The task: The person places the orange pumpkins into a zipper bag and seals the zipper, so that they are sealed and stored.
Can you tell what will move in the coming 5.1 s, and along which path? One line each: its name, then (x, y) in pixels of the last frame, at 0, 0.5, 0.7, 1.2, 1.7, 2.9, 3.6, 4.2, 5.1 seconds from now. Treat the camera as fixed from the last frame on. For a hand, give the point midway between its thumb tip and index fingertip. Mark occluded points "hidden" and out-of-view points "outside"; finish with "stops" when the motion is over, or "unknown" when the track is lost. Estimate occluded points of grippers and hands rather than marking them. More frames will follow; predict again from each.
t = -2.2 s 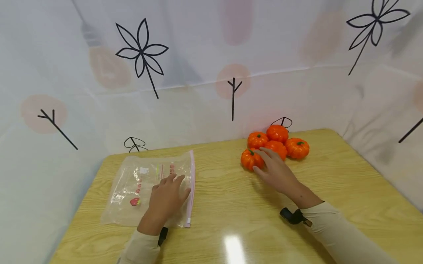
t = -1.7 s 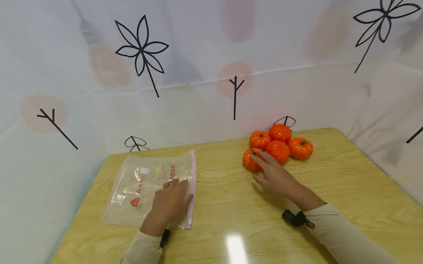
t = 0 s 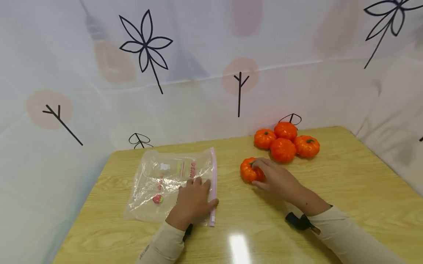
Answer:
clear zipper bag with pink zip: (174, 186) (173, 187) (173, 186) (178, 184) (180, 184) (185, 184) (192, 185) (194, 182) (195, 181)
small orange pumpkin: (252, 169) (252, 172) (252, 171) (252, 174) (251, 176) (249, 180) (244, 183) (238, 181) (238, 179)
left hand: (219, 193) (219, 194) (219, 194) (220, 193) (215, 201) (219, 203) (224, 200) (229, 193) (228, 189)
right hand: (259, 177) (260, 178) (260, 178) (259, 178) (257, 177) (255, 184) (250, 186) (244, 184) (243, 183)

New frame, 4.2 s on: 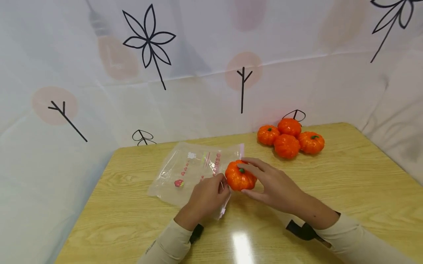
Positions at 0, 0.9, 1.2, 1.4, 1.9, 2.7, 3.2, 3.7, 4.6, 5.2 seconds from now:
clear zipper bag with pink zip: (197, 177) (198, 176) (197, 176) (198, 176) (200, 177) (205, 183) (207, 186) (207, 186) (207, 190) (207, 191)
left hand: (231, 189) (231, 185) (230, 183) (231, 184) (234, 185) (245, 193) (249, 200) (248, 209) stops
right hand: (247, 180) (246, 178) (247, 178) (247, 179) (248, 181) (251, 182) (251, 183) (251, 182) (250, 179) (254, 185)

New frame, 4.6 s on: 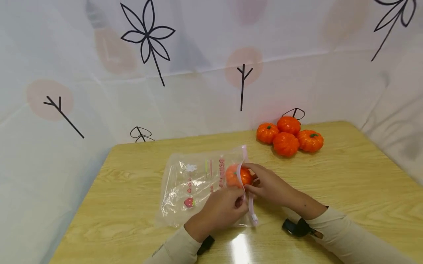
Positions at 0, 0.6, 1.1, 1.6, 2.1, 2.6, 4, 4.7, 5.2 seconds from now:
small orange pumpkin: (239, 177) (237, 178) (236, 178) (235, 178) (234, 177) (233, 177) (230, 176) (224, 175) (223, 173)
right hand: (249, 177) (254, 183) (255, 181) (254, 182) (254, 184) (252, 183) (250, 183) (248, 183) (246, 187)

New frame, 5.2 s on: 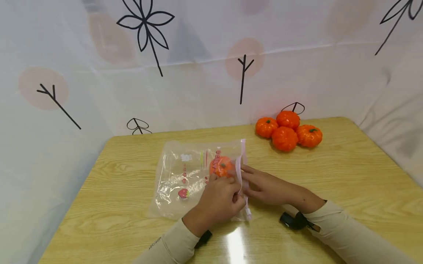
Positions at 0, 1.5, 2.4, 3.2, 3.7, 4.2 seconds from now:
small orange pumpkin: (284, 139) (284, 139) (283, 139) (282, 145) stops
right hand: (244, 182) (276, 148) (287, 142) (286, 146) (285, 147) (282, 150)

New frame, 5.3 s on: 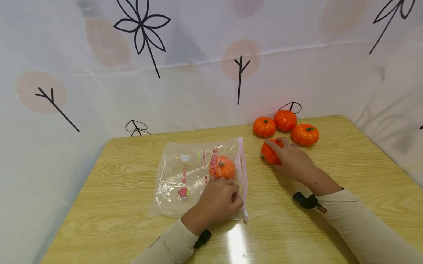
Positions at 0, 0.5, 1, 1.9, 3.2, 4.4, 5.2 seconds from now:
small orange pumpkin: (222, 168) (222, 168) (222, 168) (222, 168) (222, 168) (215, 168) (212, 167)
small orange pumpkin: (272, 152) (271, 155) (267, 159) (256, 166) (248, 165) (241, 168) (238, 171)
right hand: (274, 154) (275, 158) (269, 162) (258, 166) (251, 164) (251, 166) (249, 169)

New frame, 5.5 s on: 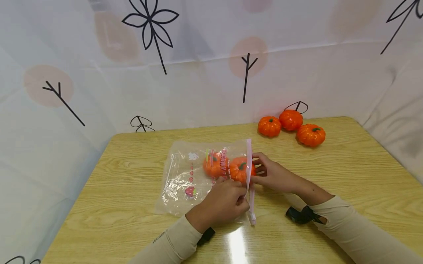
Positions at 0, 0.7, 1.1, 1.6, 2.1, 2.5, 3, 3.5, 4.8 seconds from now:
small orange pumpkin: (215, 164) (215, 164) (210, 161) (206, 158) stops
small orange pumpkin: (242, 169) (241, 170) (235, 168) (229, 162) stops
right hand: (255, 168) (259, 180) (254, 178) (250, 177) (251, 180) (253, 181) (257, 175) (265, 165) (282, 127)

